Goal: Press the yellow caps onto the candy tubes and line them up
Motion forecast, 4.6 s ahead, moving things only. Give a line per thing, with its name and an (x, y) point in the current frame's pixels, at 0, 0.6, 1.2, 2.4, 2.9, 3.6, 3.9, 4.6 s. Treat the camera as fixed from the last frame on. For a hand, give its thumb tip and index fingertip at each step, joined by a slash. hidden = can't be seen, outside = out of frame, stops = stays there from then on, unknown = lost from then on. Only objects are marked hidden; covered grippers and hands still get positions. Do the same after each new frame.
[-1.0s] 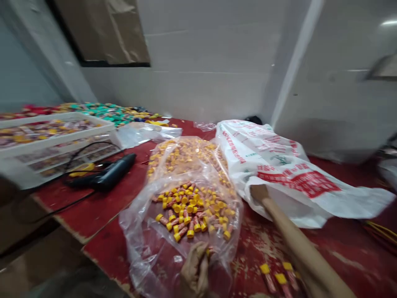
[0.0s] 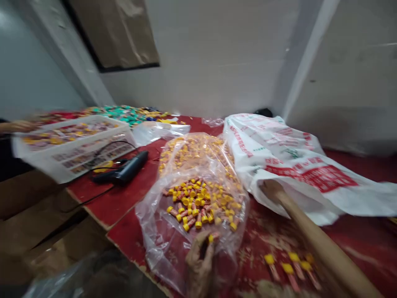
yellow-capped candy tube: (213, 238) (267, 277) outside outside outside outside outside outside
left hand: (213, 243)/(211, 236) outside/(264, 278) outside outside outside outside outside outside
right hand: (262, 187)/(262, 184) outside/(295, 288) outside outside outside outside outside outside

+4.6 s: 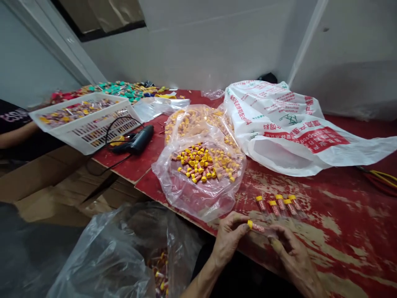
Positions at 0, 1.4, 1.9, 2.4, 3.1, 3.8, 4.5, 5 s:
yellow-capped candy tube: (259, 228) (255, 201) stops
yellow-capped candy tube: hidden hidden hidden (245, 194) (253, 198) (269, 216) (266, 225) (264, 230)

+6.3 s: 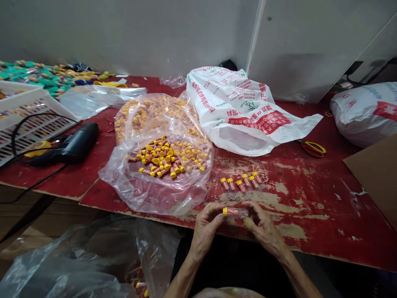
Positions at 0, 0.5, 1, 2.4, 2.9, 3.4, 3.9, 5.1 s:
yellow-capped candy tube: (234, 212) (236, 217) (273, 181) (266, 179) stops
yellow-capped candy tube: hidden hidden hidden hidden (227, 202) (237, 211) stops
left hand: (226, 215)/(225, 210) (227, 216)/(228, 212) (172, 177)/(172, 176) unknown
right hand: (242, 215)/(240, 213) (244, 213)/(246, 226) (282, 182)/(281, 186) (236, 142)/(236, 140) (245, 207)/(237, 199) (243, 211)/(240, 210) (246, 206)/(248, 217) (242, 213)/(240, 211)

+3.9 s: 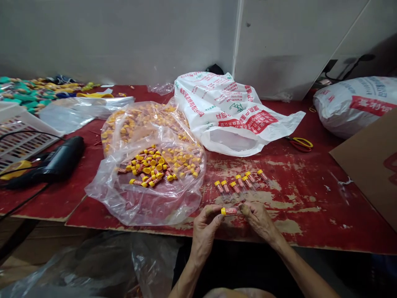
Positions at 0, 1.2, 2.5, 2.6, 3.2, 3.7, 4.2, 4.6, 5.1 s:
yellow-capped candy tube: (231, 211) (232, 212) hidden hidden (264, 176) stops
yellow-capped candy tube: hidden hidden hidden hidden (166, 178) (214, 204) (224, 208) (220, 211) (222, 213)
left hand: (223, 215)/(222, 209) (222, 216)/(222, 210) (196, 205)/(201, 202) (180, 201)/(184, 198) (164, 180)/(169, 178) (208, 207)/(207, 206) (216, 212)/(215, 212) (211, 213)/(211, 211) (213, 217)/(213, 212)
right hand: (241, 207)/(244, 218) (237, 215)/(236, 213) (244, 151)/(243, 152) (237, 150)/(237, 151) (236, 170)/(238, 164) (235, 196)/(234, 188) (231, 208)/(228, 201) (225, 213)/(223, 208) (228, 214)/(226, 213)

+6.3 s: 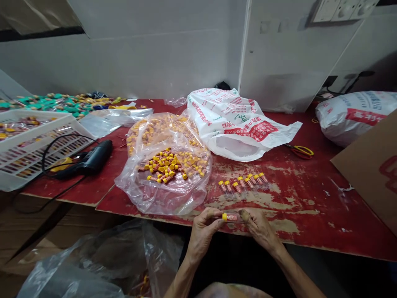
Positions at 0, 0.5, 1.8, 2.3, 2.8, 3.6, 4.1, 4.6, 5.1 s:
yellow-capped candy tube: (232, 218) (241, 235) hidden hidden hidden (204, 230) (210, 230) (227, 217) (221, 218)
yellow-capped candy tube: (229, 188) (229, 188) (229, 188) (229, 188) (229, 188) (237, 201) (244, 211) (231, 218) (229, 216)
left hand: (224, 219)/(223, 215) (241, 236)/(240, 231) (210, 202)/(213, 197) (207, 205)/(211, 207) (209, 203)/(211, 199) (201, 223)/(202, 223) (208, 217)/(212, 217) (238, 213)/(235, 212) (224, 209)/(226, 207)
right hand: (240, 212)/(241, 224) (244, 234)/(241, 239) unknown

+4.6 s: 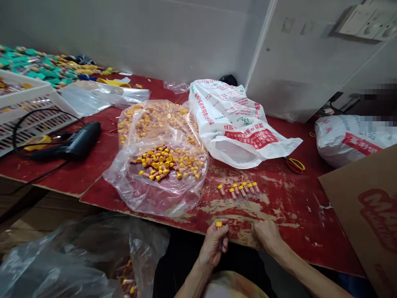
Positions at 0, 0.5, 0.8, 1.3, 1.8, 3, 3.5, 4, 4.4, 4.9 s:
yellow-capped candy tube: (223, 192) (223, 192) (219, 192) (259, 227) (222, 226) (205, 231) (208, 230) (211, 230) (197, 230) outside
yellow-capped candy tube: (218, 227) (212, 228) (202, 230) (207, 230) (215, 225) (200, 230) (202, 229) (205, 230) (195, 231) outside
yellow-capped candy tube: (221, 227) (220, 226) (208, 228) (214, 229) (222, 225) (214, 225) (215, 225) (218, 225) (207, 221) (82, 288)
yellow-capped candy tube: (234, 195) (234, 195) (234, 195) (234, 195) (234, 195) (229, 199) (240, 212) (251, 226) (208, 224) (84, 290)
left hand: (229, 226)/(225, 222) (217, 220)/(218, 216) (207, 222)/(207, 218) (213, 223)/(214, 219) (221, 219)/(222, 216) (207, 224)/(210, 214) (210, 224)/(212, 213) (214, 226)/(216, 213) (204, 231)/(203, 220) (98, 270)/(91, 278)
right hand: (259, 227)/(256, 231) (227, 219)/(222, 220) (219, 193)/(221, 190) (261, 226)/(265, 233) (260, 224)/(259, 230) (231, 202)/(232, 200) (256, 223)/(259, 231) (251, 217)/(254, 227) (205, 243)/(203, 230) (222, 224)/(219, 218)

